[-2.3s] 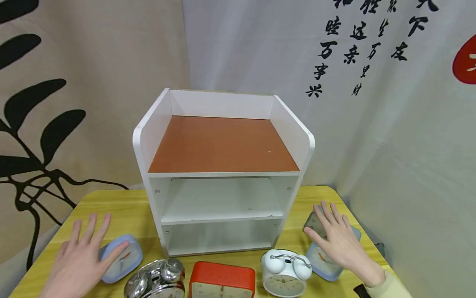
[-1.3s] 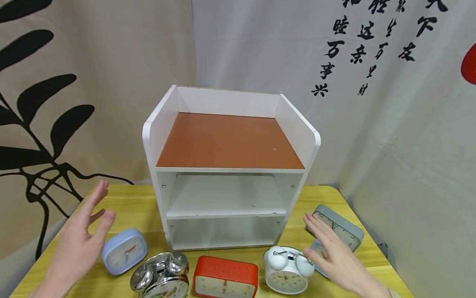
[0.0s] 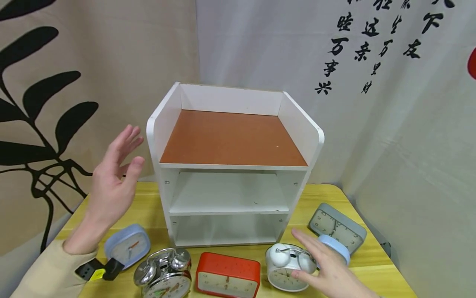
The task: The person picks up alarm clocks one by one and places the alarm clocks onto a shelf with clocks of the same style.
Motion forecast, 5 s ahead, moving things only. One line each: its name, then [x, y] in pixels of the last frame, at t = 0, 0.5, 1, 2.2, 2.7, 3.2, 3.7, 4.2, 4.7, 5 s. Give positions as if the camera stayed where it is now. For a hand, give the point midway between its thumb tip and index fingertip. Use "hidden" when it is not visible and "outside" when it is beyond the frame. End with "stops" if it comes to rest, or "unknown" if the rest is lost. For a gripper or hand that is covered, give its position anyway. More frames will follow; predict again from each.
white twin-bell alarm clock: [289, 267] [289, 267] [289, 267] [289, 256] [289, 243] [279, 227] [266, 205] [252, 181] [241, 149] [236, 133]
left hand: [136, 142] [147, 129] [153, 124] stops
right hand: [285, 250] [282, 254] [281, 257] [285, 250] [285, 239] [277, 224] [266, 203] [256, 178] [244, 142] [236, 124]

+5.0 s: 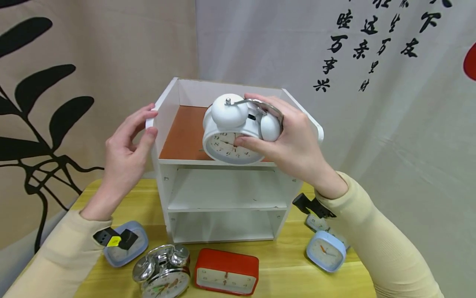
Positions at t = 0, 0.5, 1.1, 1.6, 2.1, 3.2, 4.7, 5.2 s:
white twin-bell alarm clock: [237, 130] [222, 111] [210, 114] [202, 113] [198, 113] [194, 112] stops
left hand: [154, 121] [154, 122] [154, 121] [154, 121] [153, 121] [154, 121] [154, 121] [140, 119]
right hand: [237, 121] [217, 94] [203, 96] [191, 96] [186, 97] [183, 97] [209, 76] [247, 71]

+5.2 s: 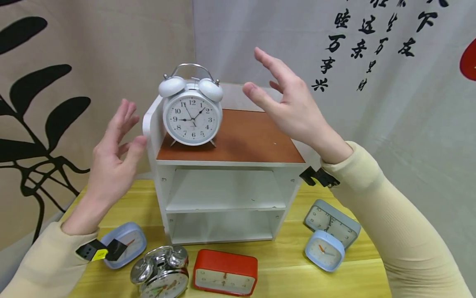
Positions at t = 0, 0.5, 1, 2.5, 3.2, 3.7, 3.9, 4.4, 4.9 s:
left hand: [137, 119] [121, 135] [115, 155] [154, 236] [159, 254] [159, 261] [158, 263] [157, 262] [153, 260]
right hand: [245, 70] [285, 90] [309, 109] [302, 140] [299, 148] stops

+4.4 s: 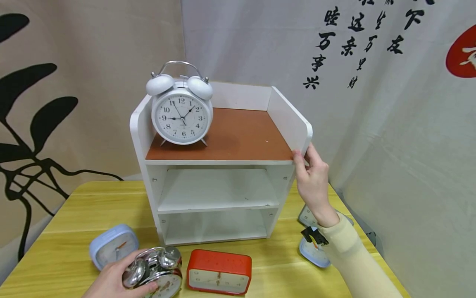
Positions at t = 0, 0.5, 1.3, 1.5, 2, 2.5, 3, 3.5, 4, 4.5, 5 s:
chrome twin-bell alarm clock: [155, 273] [152, 268] [160, 251] [163, 245] [187, 233] [209, 215] [229, 187] [251, 155] [270, 121] stops
left hand: [150, 264] [145, 262] [158, 249] [161, 245] [188, 234] [209, 215] [225, 189] [246, 154] [268, 117] [271, 109] [270, 107]

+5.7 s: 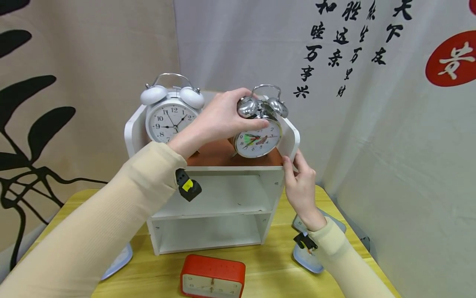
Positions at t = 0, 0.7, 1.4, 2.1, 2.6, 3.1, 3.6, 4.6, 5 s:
left hand: [258, 114] [255, 104] [253, 100] [250, 99] [251, 98] [258, 104] [251, 142] [222, 206] [212, 215]

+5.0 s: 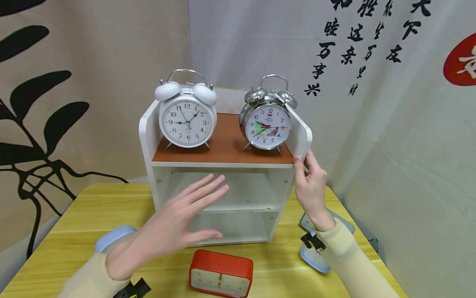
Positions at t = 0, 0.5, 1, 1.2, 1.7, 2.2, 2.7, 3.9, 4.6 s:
left hand: [223, 211] [213, 227] [216, 251] [218, 258] [221, 265] [225, 265] [226, 266] [226, 271] [227, 278]

